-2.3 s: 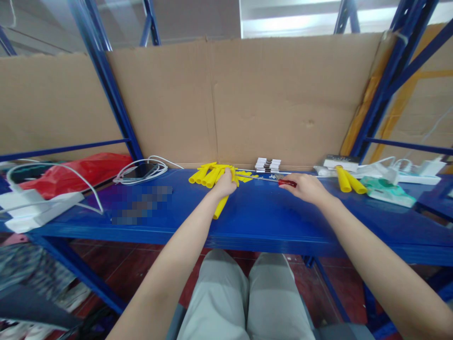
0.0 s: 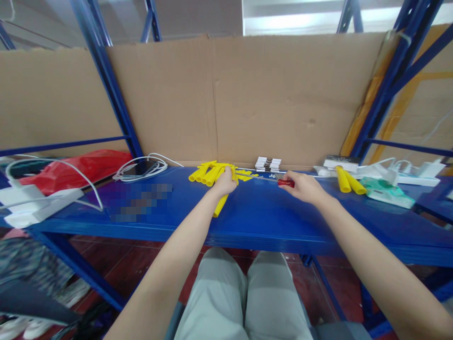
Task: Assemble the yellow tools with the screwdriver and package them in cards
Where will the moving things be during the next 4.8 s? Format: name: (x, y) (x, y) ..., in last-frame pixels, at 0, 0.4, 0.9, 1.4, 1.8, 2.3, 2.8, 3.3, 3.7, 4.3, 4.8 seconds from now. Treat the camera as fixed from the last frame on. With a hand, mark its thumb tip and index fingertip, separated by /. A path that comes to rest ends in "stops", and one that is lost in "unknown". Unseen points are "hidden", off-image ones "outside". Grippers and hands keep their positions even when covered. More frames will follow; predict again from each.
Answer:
right hand: (282, 184)/(284, 183) (280, 186)/(282, 184) (279, 184)/(279, 184) (280, 186)/(284, 186) (279, 188)/(282, 190) (277, 188)/(281, 193) (277, 189)/(281, 191) (280, 187)/(279, 189) (279, 187)/(277, 188) (279, 188)/(280, 191) (279, 189)/(281, 192)

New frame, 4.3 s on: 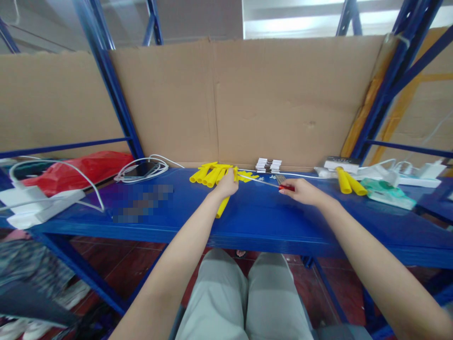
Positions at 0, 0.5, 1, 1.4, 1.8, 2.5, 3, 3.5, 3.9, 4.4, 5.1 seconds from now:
red-handled screwdriver: (275, 185) (275, 186) (277, 186) (287, 184) (289, 189) (292, 190) (288, 192) stops
yellow scraper tool: (225, 199) (226, 199) (227, 198) (230, 194) (231, 196) (236, 195) (237, 194) (237, 195) (237, 196) (237, 196) (237, 200)
left hand: (235, 182)/(236, 173) (236, 182)/(237, 175) (237, 184)/(239, 176) (236, 181)/(235, 171) (240, 185)/(239, 176) (239, 185)/(237, 179) (235, 178)/(238, 171) (236, 179)/(241, 175) (238, 177)/(242, 174) (240, 178)/(244, 172) (242, 178)/(245, 169)
right hand: (280, 190)/(281, 192) (280, 190)/(281, 193) (281, 191)/(284, 195) (291, 188)/(293, 190) (294, 192)/(296, 194) (299, 192)/(297, 193) (293, 187)/(290, 185) (286, 182)/(282, 185) (283, 173)/(280, 173) (275, 163)/(275, 157) (273, 162)/(277, 162)

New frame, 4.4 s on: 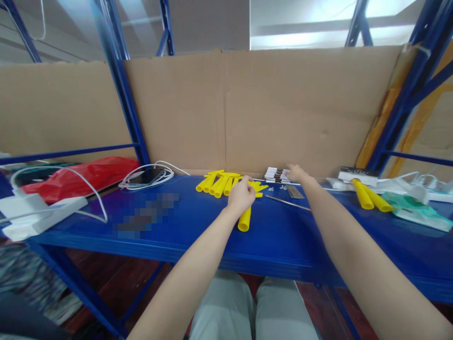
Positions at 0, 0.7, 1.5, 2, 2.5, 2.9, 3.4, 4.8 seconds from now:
yellow scraper tool: (246, 208) (246, 213) (246, 211) (247, 209) (247, 209) (247, 209) (247, 209) (240, 193)
black and white packaging card: (286, 171) (285, 174) (285, 168) (279, 180) (281, 175) (273, 171) (270, 176) (270, 181)
left hand: (250, 188)/(253, 182) (252, 189)/(255, 179) (253, 185)/(256, 182) (267, 187)/(267, 183) (264, 183)/(265, 178) (256, 177)/(254, 168) (248, 186)/(247, 177) (237, 180)/(239, 177)
right hand: (284, 173)/(284, 166) (283, 171)/(286, 172) (287, 164)/(288, 165) (287, 177)/(288, 176) (284, 176)/(286, 164) (285, 170)/(287, 160) (281, 178)/(283, 186) (279, 176)/(281, 182)

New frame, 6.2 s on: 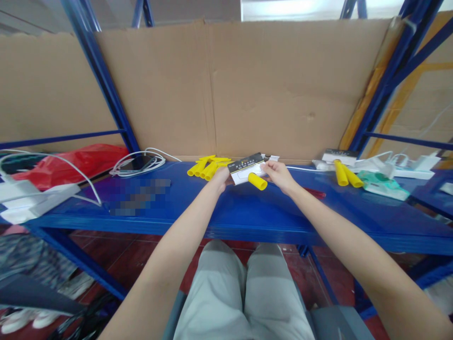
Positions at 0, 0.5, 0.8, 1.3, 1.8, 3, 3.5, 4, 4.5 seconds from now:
yellow scraper tool: (255, 179) (259, 183) (261, 183) (263, 186) (263, 186) (261, 181) (262, 184) stops
left hand: (239, 163)/(239, 163) (241, 166)/(242, 167) (238, 162)/(245, 166) (240, 162)/(249, 166) (238, 164)/(246, 166) (242, 165)/(243, 160) stops
right hand: (256, 164)/(260, 170) (257, 162)/(261, 169) (259, 162)/(263, 169) (260, 162)/(264, 169) (262, 162)/(264, 168) (265, 157)/(268, 159) (251, 176)/(257, 165) (251, 177)/(253, 169) (253, 178)/(248, 171)

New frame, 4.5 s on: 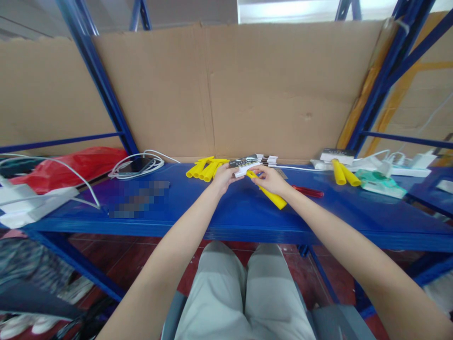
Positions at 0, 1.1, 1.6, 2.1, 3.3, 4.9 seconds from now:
yellow scraper tool: (262, 186) (309, 155) (334, 173) (331, 170) hidden (322, 171)
black and white packaging card: (244, 167) (299, 134) (336, 155) (326, 156) hidden (312, 158)
left hand: (240, 170)/(240, 162) (237, 171)/(234, 164) (240, 174)/(238, 168) (242, 175)/(241, 170) (242, 175)/(241, 170) (219, 177)/(216, 169)
right hand: (252, 179)/(247, 171) (299, 150)/(295, 140) (326, 161)/(330, 156) (318, 166)/(322, 161) unknown

